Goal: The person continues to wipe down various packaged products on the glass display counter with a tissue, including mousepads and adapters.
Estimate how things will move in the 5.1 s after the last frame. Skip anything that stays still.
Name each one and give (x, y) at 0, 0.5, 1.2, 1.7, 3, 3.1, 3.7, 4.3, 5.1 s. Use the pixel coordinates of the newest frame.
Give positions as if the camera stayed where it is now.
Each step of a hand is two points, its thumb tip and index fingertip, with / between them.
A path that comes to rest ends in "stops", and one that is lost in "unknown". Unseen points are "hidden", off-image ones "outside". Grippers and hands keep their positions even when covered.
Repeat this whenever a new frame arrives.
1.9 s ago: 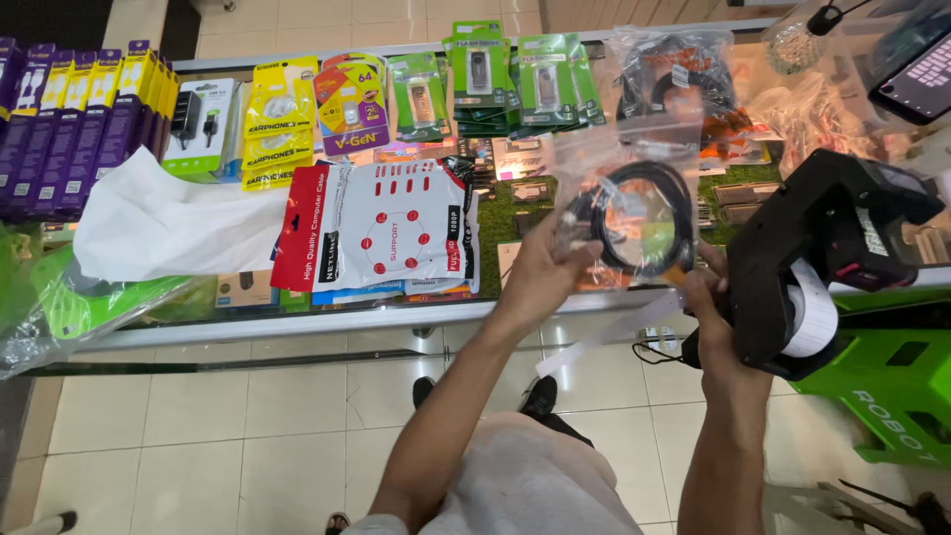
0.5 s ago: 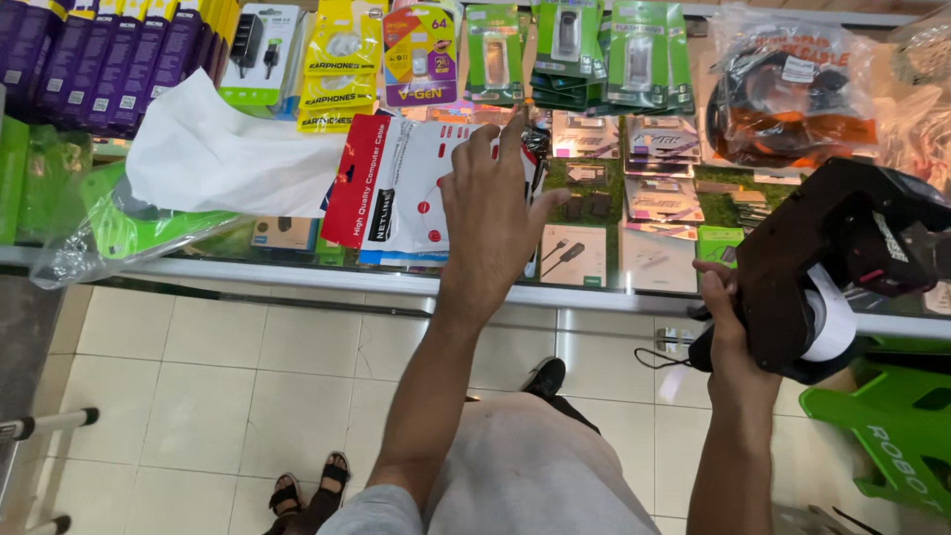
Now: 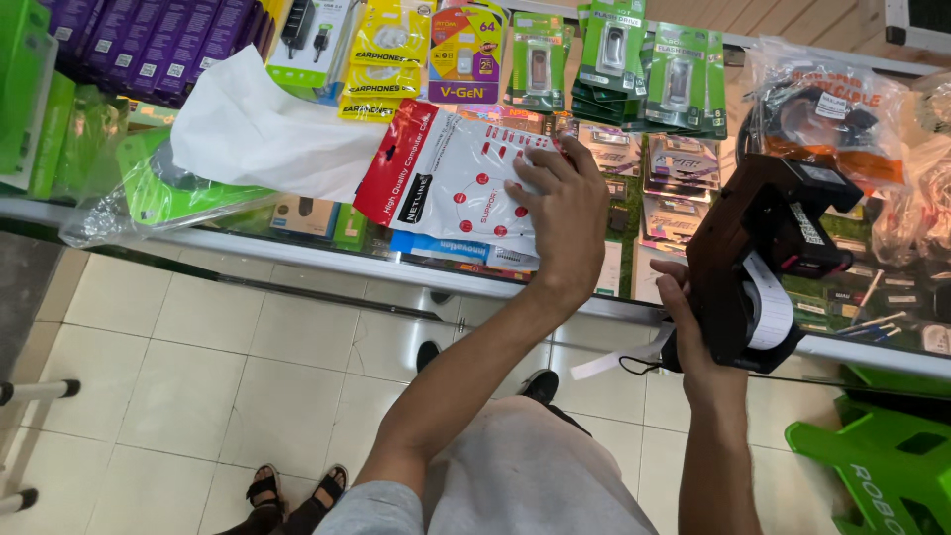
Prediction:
black price label gun: (761, 260) (791, 257) (892, 302) (803, 296) (941, 314) (945, 321) (948, 330) (833, 314) (786, 278)
red and white Netline computer cable pack: (461, 178) (491, 168) (660, 236) (661, 245) (756, 251) (761, 260) (766, 263) (685, 257) (679, 241)
left hand: (574, 194)/(563, 149) (611, 188)/(595, 152) (700, 338)/(719, 324) (629, 283)/(634, 228) (721, 306)/(735, 279) (689, 277)/(691, 239) (714, 297)/(691, 222) (667, 268)/(660, 226) (692, 239)/(690, 180)
right hand: (666, 288)/(675, 303) (690, 279)/(680, 284) (784, 317)/(774, 342) (730, 317)/(720, 348) (782, 347)/(816, 333) (783, 356)/(817, 343) (782, 373)/(824, 342) (716, 420)/(725, 317) (713, 292)/(725, 367)

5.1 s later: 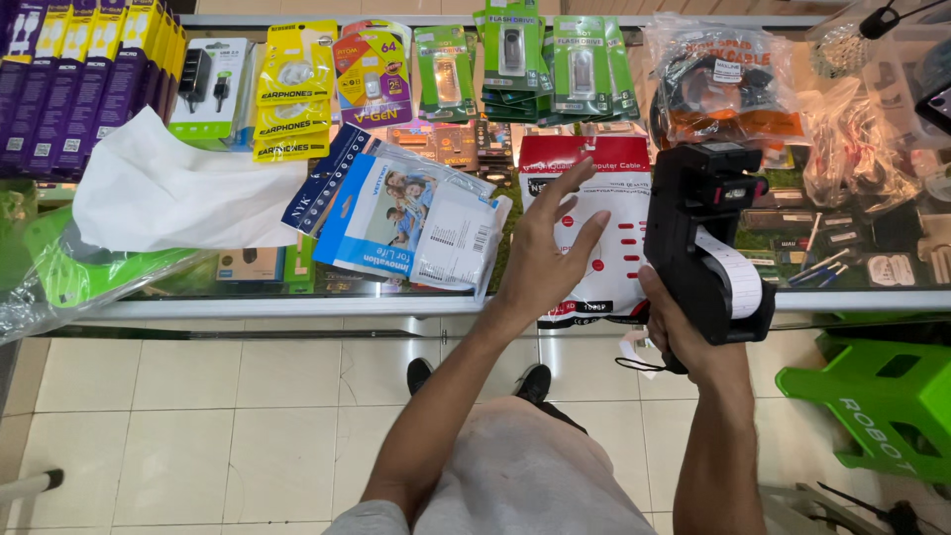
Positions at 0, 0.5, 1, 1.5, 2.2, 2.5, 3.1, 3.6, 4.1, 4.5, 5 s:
black price label gun: (706, 245) (692, 244) (682, 254) (684, 260) (773, 231) (806, 229) (675, 181) (641, 171) (654, 208) (679, 258) (844, 267)
red and white Netline computer cable pack: (591, 226) (591, 226) (591, 226) (591, 226) (591, 226) (591, 226) (591, 226) (591, 226) (591, 226) (599, 228) (691, 210)
left hand: (606, 226)/(593, 169) (596, 176)/(600, 139) (613, 186)/(619, 153) (590, 177)/(601, 166) (620, 265)/(598, 197) (621, 268)/(554, 197) (610, 262)/(607, 209) (601, 260)/(604, 226) (603, 269)/(605, 221) (618, 305)/(573, 227) (661, 264)/(631, 181)
right hand: (643, 271)/(667, 341) (601, 287)/(610, 312) (642, 345)/(643, 348) (629, 344)/(639, 352) (640, 262)/(649, 264) (679, 259)/(686, 241) (603, 251)/(629, 232) (618, 251)/(625, 234) (645, 286)/(650, 270) (609, 313)/(635, 296) (672, 254)/(715, 261)

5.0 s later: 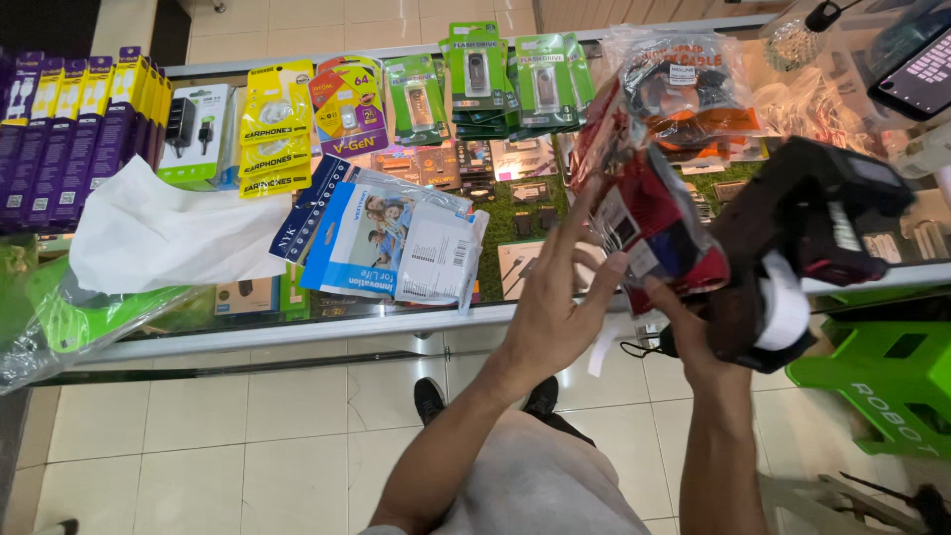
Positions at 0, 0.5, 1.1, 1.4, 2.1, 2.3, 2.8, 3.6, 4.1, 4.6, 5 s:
black price label gun: (802, 250) (844, 276) (879, 304) (848, 294) (542, 226) (456, 223) (596, 203) (713, 224) (718, 219) (715, 230) (712, 231)
red and white Netline computer cable pack: (646, 208) (668, 194) (735, 52) (686, 85) (661, 85) stops
blue Vention cable pack: (392, 242) (392, 242) (392, 242) (392, 242) (396, 239) (381, 239) (506, 220) (572, 222) (565, 226) (549, 228) (544, 224)
left hand: (619, 262)/(585, 186) (614, 263)/(580, 230) (692, 41)/(653, 2) (657, 75)/(608, 32) (357, 265)/(292, 259) (337, 271)/(302, 247) (470, 222)/(455, 151) (544, 273)/(470, 199) (535, 271)/(469, 204) (571, 266)/(482, 207) (566, 261)/(484, 201)
right hand: (640, 251)/(685, 255) (692, 279)/(735, 241) (729, 313)/(729, 284) (716, 315)/(736, 331) (506, 308)/(520, 270) (432, 315)/(466, 238) (519, 266)/(542, 209) (615, 271)/(644, 260) (621, 287)/(645, 291) (590, 301)/(616, 284) (572, 309)/(596, 280)

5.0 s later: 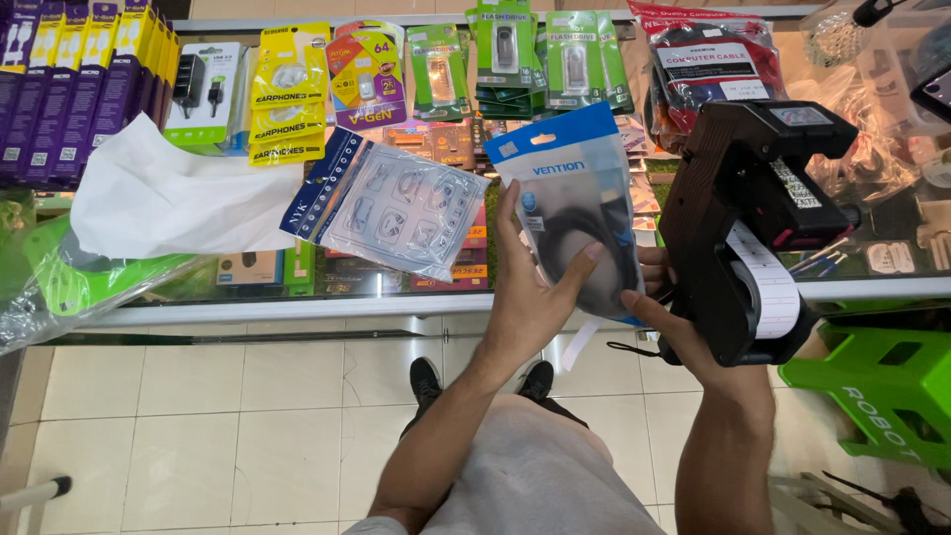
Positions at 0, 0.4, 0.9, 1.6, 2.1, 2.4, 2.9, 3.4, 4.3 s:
black price label gun: (750, 230) (654, 232) (674, 228) (561, 249) (574, 269) (573, 277) stops
blue Vention cable pack: (572, 213) (561, 241) (560, 220) (520, 194) stops
left hand: (598, 254)/(512, 185) (580, 230)/(586, 205) (543, 199)/(491, 138) (551, 218)/(548, 151) (565, 247)/(546, 161) (555, 251)/(544, 168) (566, 270)/(549, 176) stops
right hand: (594, 303)/(620, 274) (578, 305)/(595, 267) (592, 275)/(606, 283) (596, 345)/(593, 306) (605, 246)/(616, 225) (614, 257)/(623, 242) (616, 267)/(627, 249) stops

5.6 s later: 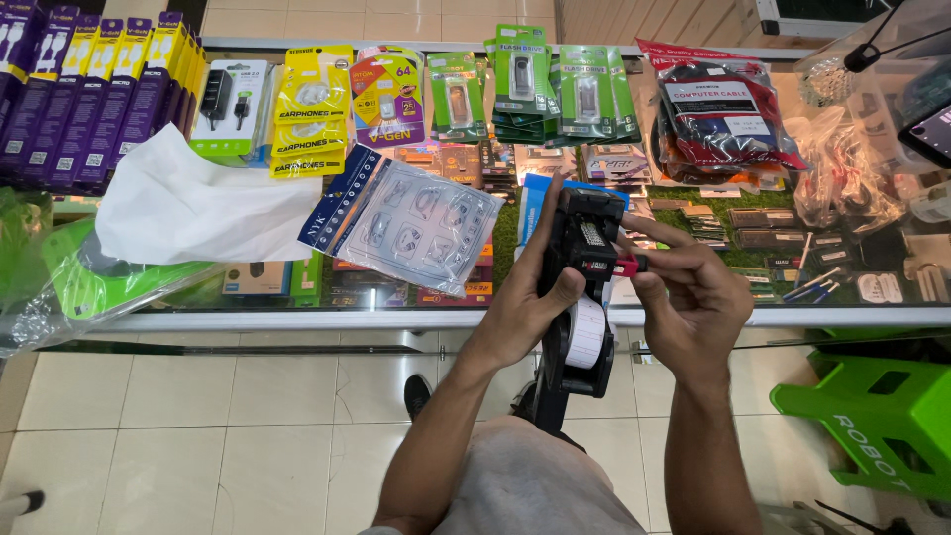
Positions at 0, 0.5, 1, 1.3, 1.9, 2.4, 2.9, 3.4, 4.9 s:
black price label gun: (582, 290) (577, 290) (573, 293) (573, 294) (575, 295) (574, 296) (548, 258) (609, 264) (655, 273)
left hand: (577, 281)/(558, 184) (566, 283)/(545, 184) (566, 282)/(540, 188) (567, 284)/(542, 190) (568, 285)/(543, 191) (568, 286)/(541, 193) (526, 239)/(463, 185) (513, 274)/(494, 202) (574, 225)/(574, 222)
right hand: (634, 278)/(642, 265) (635, 282)/(630, 258) (629, 292)/(629, 247) (622, 277)/(631, 264) (621, 278)/(635, 268) (625, 276)/(639, 268) (560, 394)/(578, 300) (566, 320)/(594, 379) (656, 386)/(627, 381)

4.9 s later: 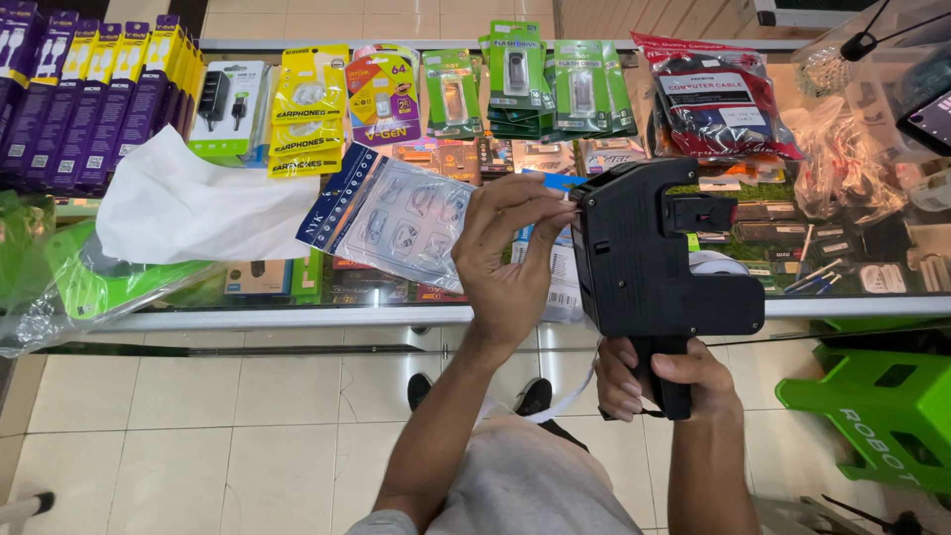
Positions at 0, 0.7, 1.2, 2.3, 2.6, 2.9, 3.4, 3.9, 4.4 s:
black price label gun: (654, 265) (762, 261) (816, 258) (708, 227) (710, 229) (735, 239) (686, 254) (739, 255) (887, 273)
blue Vention cable pack: (557, 253) (557, 253) (557, 253) (611, 264) (610, 265) (607, 259) (623, 271) (651, 269) (799, 184)
left hand: (571, 217)/(571, 213) (629, 331)/(610, 224) (603, 266)/(564, 197) (583, 237)/(606, 212) (601, 247)/(609, 220) (590, 243)/(584, 210) (557, 196)/(579, 187) (618, 202)/(616, 197) (717, 223)/(672, 176)
right hand: (657, 377)/(628, 372) (627, 337)/(648, 336) (660, 300)/(695, 305) (621, 283)/(634, 285) (623, 281)/(633, 284) (639, 285)/(644, 290) (635, 300)/(638, 299) (662, 303)/(665, 294) (785, 273)/(777, 272)

